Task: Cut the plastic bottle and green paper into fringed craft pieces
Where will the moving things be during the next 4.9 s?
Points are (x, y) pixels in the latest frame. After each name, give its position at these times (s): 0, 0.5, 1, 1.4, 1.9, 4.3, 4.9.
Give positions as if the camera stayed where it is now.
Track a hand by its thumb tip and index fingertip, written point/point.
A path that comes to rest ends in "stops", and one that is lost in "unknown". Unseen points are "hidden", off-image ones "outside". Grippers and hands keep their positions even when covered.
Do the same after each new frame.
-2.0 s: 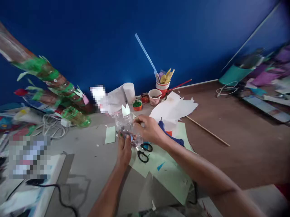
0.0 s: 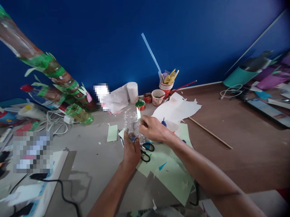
right hand: (141, 126)/(145, 127) (143, 126)/(143, 126) (141, 126)/(143, 128) (143, 127)/(143, 127) (142, 127)/(142, 129) (141, 123)/(140, 120) (141, 124)/(139, 121)

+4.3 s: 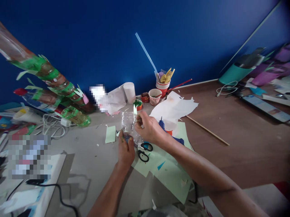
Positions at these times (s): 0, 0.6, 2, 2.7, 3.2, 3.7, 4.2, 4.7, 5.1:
clear plastic bottle top with blue cap: (128, 125) (130, 125) (125, 123) (128, 123) (129, 124) (125, 123) (120, 121) stops
left hand: (131, 138)/(128, 130) (132, 138)/(126, 129) (129, 136)/(120, 128) (132, 137)/(121, 129) (132, 137)/(124, 128) unknown
right hand: (139, 124)/(137, 121) (139, 125)/(136, 122) (134, 124)/(132, 123) (138, 124)/(137, 125) (137, 128)/(135, 129) (143, 115)/(143, 118) (147, 109)/(148, 108) (139, 120)/(142, 123) (140, 117)/(142, 120)

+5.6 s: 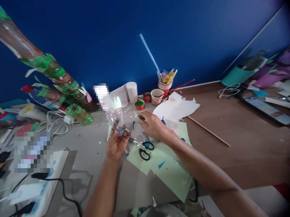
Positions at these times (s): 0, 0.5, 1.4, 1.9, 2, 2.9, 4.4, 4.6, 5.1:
clear plastic bottle top with blue cap: (116, 118) (110, 116) (127, 118) (129, 118) (131, 118) (136, 125) (139, 125) stops
black-handled scissors: (142, 148) (142, 148) (141, 149) (140, 156) stops
small pale green paper scrap: hidden hidden hidden hidden hidden (149, 136) (146, 139) (146, 140) (120, 133)
left hand: (118, 131)/(119, 125) (117, 132)/(118, 127) (128, 131)/(126, 126) (129, 131)/(124, 123) (131, 131)/(125, 123) (134, 134)/(128, 125) (143, 142)/(146, 136) (144, 142)/(146, 138) (129, 132)/(126, 130)
right hand: (141, 120)/(138, 119) (144, 122)/(145, 123) (146, 148)/(144, 144) (144, 145)/(141, 144) (144, 146)/(141, 145) (153, 136)/(153, 137) (151, 142)/(148, 131) (150, 143)/(147, 131) (150, 145)/(154, 149)

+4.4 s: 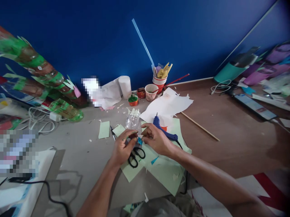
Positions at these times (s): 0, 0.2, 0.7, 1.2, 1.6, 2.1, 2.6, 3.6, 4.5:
black and clear pen: (113, 133) (113, 133) (113, 133) (113, 133) (113, 133) (111, 143) (110, 158) (183, 125) (189, 137)
small pale green paper scrap: (138, 136) (138, 137) (111, 131) (110, 131) (98, 130) hidden hidden hidden (154, 151)
left hand: (136, 139)/(138, 133) (137, 139)/(139, 136) (120, 130)/(118, 127) (118, 128)/(116, 126) (104, 125)/(100, 125) (95, 126)/(92, 127) (97, 126)/(96, 127) (151, 148)/(155, 149) (150, 162)/(157, 156)
right hand: (143, 139)/(141, 127) (143, 140)/(140, 128) (142, 142)/(147, 146) (134, 158)/(137, 152) (137, 153)/(138, 154) (114, 145)/(115, 144) (115, 150)/(114, 152) (178, 125)/(177, 126) (177, 139)/(173, 137)

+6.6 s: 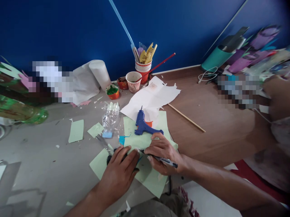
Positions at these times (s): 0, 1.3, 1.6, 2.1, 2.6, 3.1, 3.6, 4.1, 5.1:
black-handled scissors: (108, 151) (108, 151) (108, 151) (108, 151) (108, 151) (108, 151) (108, 151) (108, 151) (109, 176)
black and clear pen: (159, 159) (159, 152) (155, 154) (158, 153) (163, 127) (164, 123) (159, 126) (155, 117) (150, 118)
small pale green paper scrap: (140, 153) (140, 154) (131, 154) (133, 151) (135, 149) (124, 147) (111, 144) hidden hidden
left hand: (136, 167)/(140, 155) (135, 168)/(140, 158) (127, 161)/(134, 153) (130, 154)/(134, 148) (135, 150)/(136, 147) (134, 150)/(135, 151) (119, 142)/(118, 141) (94, 131)/(96, 127) (83, 129)/(77, 122)
right hand: (151, 157)/(146, 157) (153, 148)/(145, 145) (151, 149)/(143, 148) (157, 144)/(146, 137) (167, 128)/(158, 121) (168, 123)/(159, 113) (164, 124)/(156, 117) (155, 116)/(151, 114) (124, 166)/(121, 155)

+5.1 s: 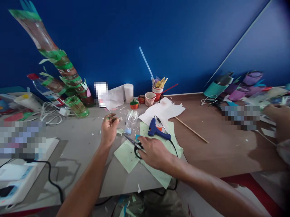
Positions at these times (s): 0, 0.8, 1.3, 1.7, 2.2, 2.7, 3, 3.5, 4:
black-handled scissors: (135, 145) (141, 142) (140, 145) (152, 134) (148, 142) (157, 128) (153, 130) (151, 132) (155, 127)
small pale green paper scrap: hidden hidden hidden (128, 126) (135, 131) (141, 137) (146, 140) (146, 140) (149, 139)
left hand: (119, 119)/(115, 115) (124, 123)/(123, 120) (122, 123)/(120, 119) (129, 124)/(126, 120) (136, 129)/(131, 125) (141, 133)/(136, 130) (146, 140)/(142, 134) (147, 139)/(143, 135) (147, 143)/(145, 134)
right hand: (141, 149)/(139, 142) (145, 142)/(145, 145) (148, 151)/(137, 151) (150, 143)/(146, 135) (152, 149)/(147, 143) (150, 138)/(151, 129) (148, 140)/(149, 132) (147, 141)/(148, 133) (150, 136)/(152, 128)

